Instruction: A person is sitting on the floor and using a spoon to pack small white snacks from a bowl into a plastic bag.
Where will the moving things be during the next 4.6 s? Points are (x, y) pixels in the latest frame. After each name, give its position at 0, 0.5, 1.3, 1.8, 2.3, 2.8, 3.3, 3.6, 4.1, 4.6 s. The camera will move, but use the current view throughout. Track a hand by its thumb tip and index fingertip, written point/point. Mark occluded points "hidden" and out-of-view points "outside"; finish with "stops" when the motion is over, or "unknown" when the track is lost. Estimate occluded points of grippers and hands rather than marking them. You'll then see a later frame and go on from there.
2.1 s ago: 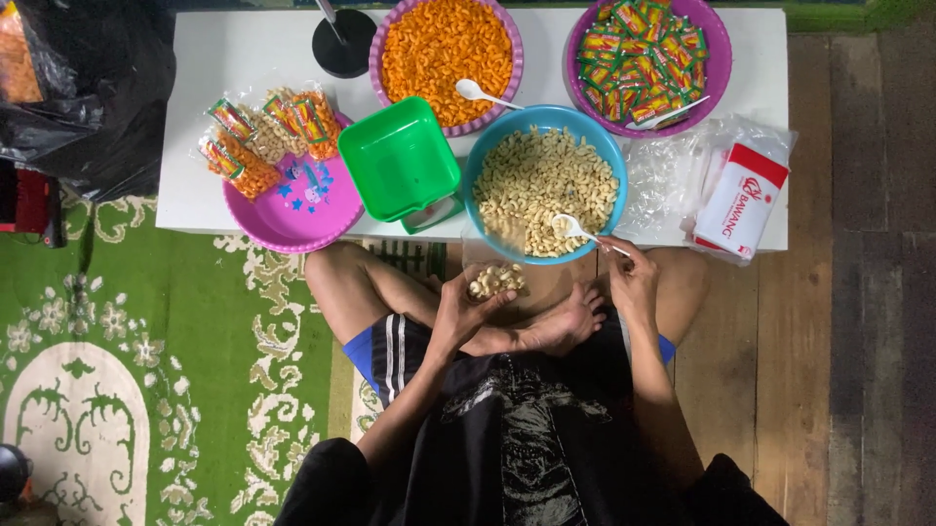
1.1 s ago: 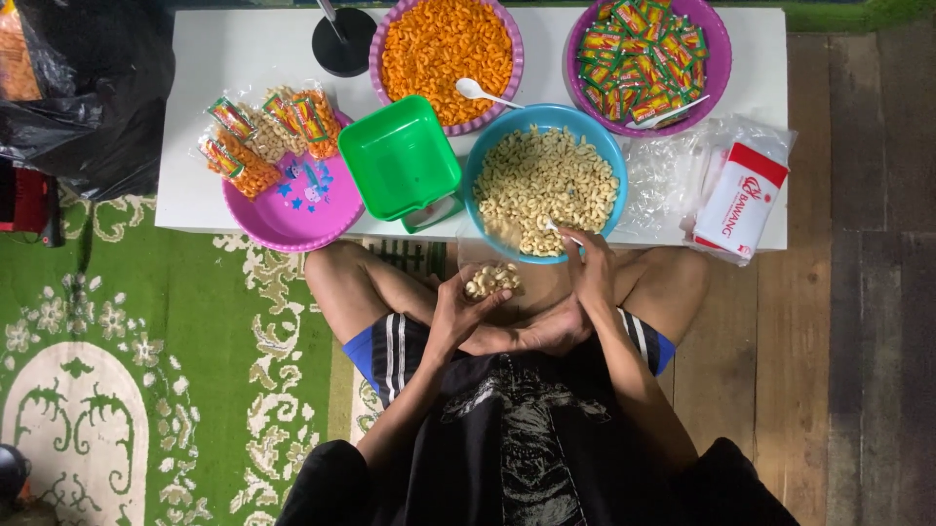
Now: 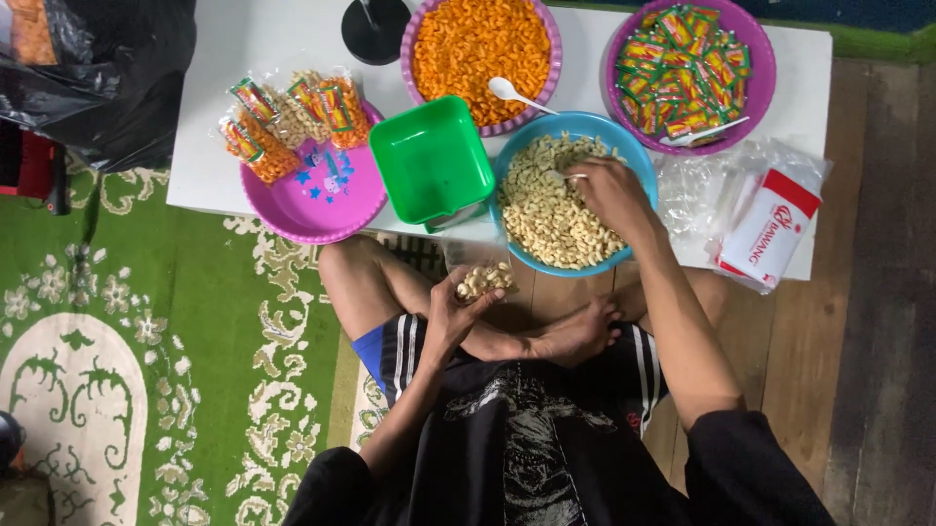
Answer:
white plastic spoon: (567, 177) (559, 173) (557, 199) (555, 222) (591, 218) (604, 232) (644, 227) (615, 220) (624, 220) (543, 250)
small clear plastic bag of white snacks: (481, 276) (466, 270) (473, 286) (468, 296) (475, 294) (477, 284) (501, 271) (493, 271) (468, 268) (453, 280)
left hand: (510, 290)/(488, 274) (491, 287)/(471, 270) (501, 302)/(480, 279) (495, 312)/(473, 289) (500, 313)/(480, 285) (505, 301)/(486, 275) (527, 287)/(508, 268) (520, 289)/(499, 270) (495, 285)/(475, 260) (479, 296)/(460, 269)
right hand: (577, 174)/(563, 169) (565, 168)/(555, 165) (565, 217)/(548, 210) (573, 246)/(554, 238) (599, 249)/(586, 237) (612, 248)/(606, 241) (642, 238)/(641, 229) (615, 236)/(613, 229) (631, 233)/(631, 226) (559, 253)/(554, 257)

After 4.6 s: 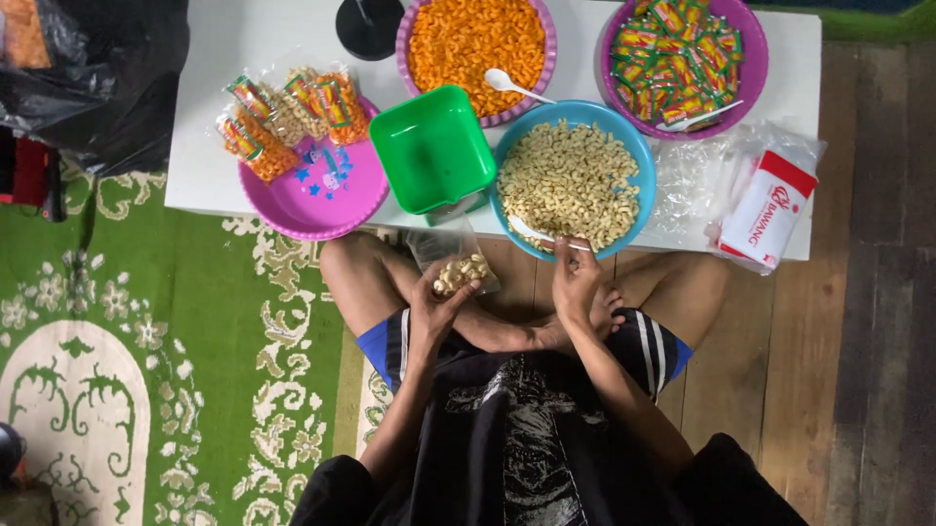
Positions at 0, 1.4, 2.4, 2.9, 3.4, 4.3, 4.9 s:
white plastic spoon: (544, 237) (581, 240) (607, 226) (574, 231) (602, 231) (618, 237) (630, 250)
small clear plastic bag of white snacks: (456, 269) (475, 268) (474, 270) (473, 269) (480, 271) (495, 272) (530, 286)
left hand: (483, 284)/(462, 258) (498, 281)/(479, 258) (499, 285)/(478, 260) (498, 286)/(477, 260) (502, 284)/(482, 261) (523, 289)/(502, 267) (547, 306)/(523, 290)
right hand: (561, 239)/(555, 244) (599, 242)/(593, 245) (623, 225)/(615, 232) (588, 238)/(587, 233) (608, 234)/(606, 229) (637, 249)/(633, 238) (656, 258)/(652, 248)

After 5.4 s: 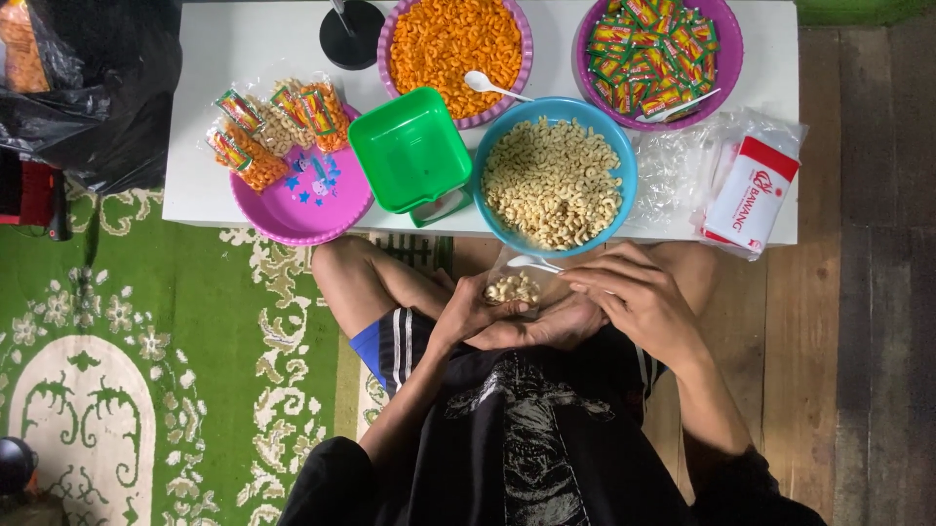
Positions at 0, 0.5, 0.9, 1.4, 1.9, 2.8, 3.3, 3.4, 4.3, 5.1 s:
white plastic spoon: (543, 266) (635, 216) (594, 210) (605, 223) (617, 229) (563, 311) (546, 334) (561, 319) (607, 214) (623, 219)
small clear plastic bag of white snacks: (513, 283) (485, 270) (481, 270) (488, 266) (508, 280) (523, 310) (525, 320) (523, 322) (505, 282) (508, 272)
left hand: (536, 308)/(515, 293) (508, 291)/(490, 277) (503, 286)/(486, 271) (511, 282)/(492, 269) (524, 298)/(497, 292) (537, 339)/(520, 318) (539, 352)/(518, 331) (541, 350)/(521, 329) (527, 298)/(507, 288) (529, 291)/(511, 280)
right hand: (580, 281)/(559, 273) (656, 220)/(646, 214) (607, 213)/(604, 210) (623, 228)/(616, 223) (647, 230)/(637, 228) (586, 322)/(569, 314) (566, 340)/(553, 333) (582, 323)/(572, 317) (619, 215)/(615, 213) (652, 230)/(644, 223)

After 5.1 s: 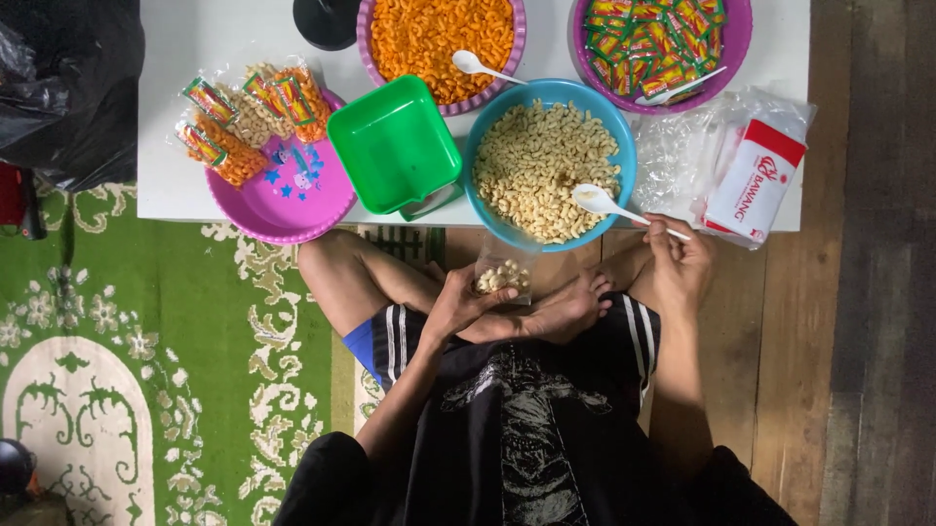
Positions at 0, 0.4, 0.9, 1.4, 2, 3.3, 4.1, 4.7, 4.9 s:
white plastic spoon: (624, 213) (600, 251) (547, 298) (539, 298) (655, 193) (613, 211) (615, 247) (540, 299) (519, 308)
small clear plastic bag of white snacks: (505, 273) (514, 279) (517, 291) (511, 295) (500, 288) (502, 276) (507, 291) (504, 302) (504, 305)
left hand: (527, 294)/(508, 281) (529, 300)/(516, 285) (535, 314)/(514, 302) (529, 318)/(511, 302) (511, 311)/(509, 276) (523, 297)/(506, 283) (528, 312)/(508, 297) (524, 324)/(506, 312) (521, 326)/(507, 306)
right hand: (655, 225)/(647, 218) (619, 261)/(613, 254) (585, 309)/(565, 307) (572, 312)/(556, 308) (683, 196)/(674, 193) (640, 215)/(630, 210) (645, 249)/(630, 245) (558, 300)/(547, 294) (538, 311)/(524, 310)

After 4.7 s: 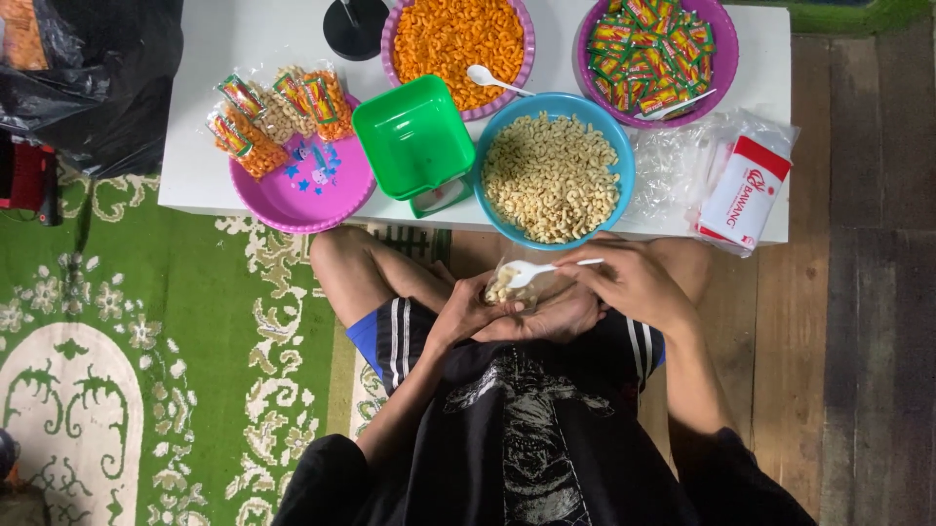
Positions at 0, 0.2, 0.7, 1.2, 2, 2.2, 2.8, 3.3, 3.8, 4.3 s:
white plastic spoon: (547, 269) (527, 278) (521, 272) (615, 211) (608, 213) (606, 216) (605, 215) (609, 215) (609, 217) (572, 243)
small clear plastic bag of white snacks: (510, 285) (510, 288) (508, 287) (503, 278) (510, 262) (511, 262) (512, 265) stops
left hand: (529, 306)/(511, 296) (526, 308)/(512, 291) (527, 307)/(514, 289) (524, 298)/(506, 289) (533, 283)/(515, 269) (535, 283)/(515, 271) (537, 286)/(516, 277) (534, 287)/(511, 282) stops
right hand: (564, 270)/(554, 264) (545, 282)/(531, 281) (553, 283)/(530, 275) (644, 221)/(636, 219) (621, 210)/(614, 212) (624, 218)/(616, 218) (621, 223)/(614, 220) (632, 221)/(623, 217) (638, 218)/(627, 216) (593, 246)/(585, 243)

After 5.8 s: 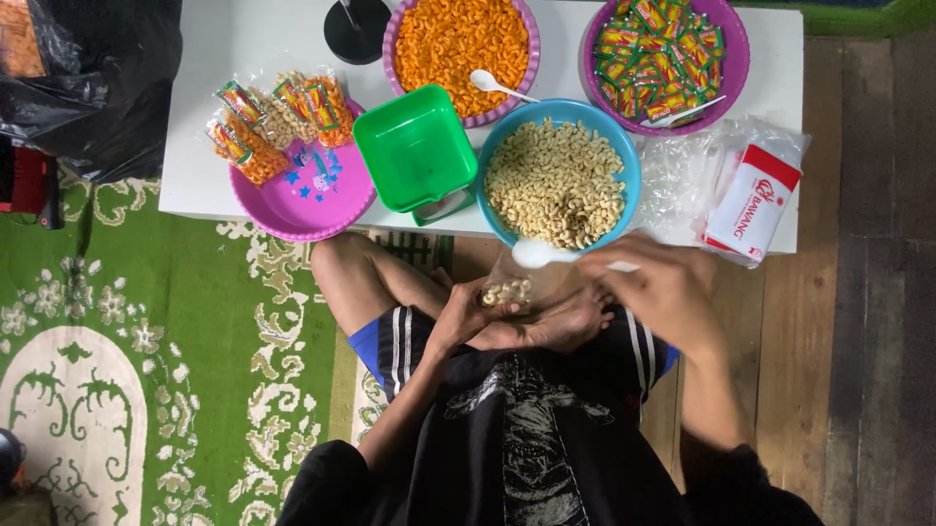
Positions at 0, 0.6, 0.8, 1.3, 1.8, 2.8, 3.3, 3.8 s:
white plastic spoon: (567, 259) (610, 214) (607, 217) (605, 220) (609, 223) (604, 227) (608, 224) (592, 241)
right hand: (592, 272)/(580, 261) (625, 219)/(619, 219) (625, 221)/(615, 219) (619, 224)/(610, 220) (629, 234)/(621, 229) (623, 237)/(614, 232) (634, 232)/(625, 225) (616, 246)/(606, 243)

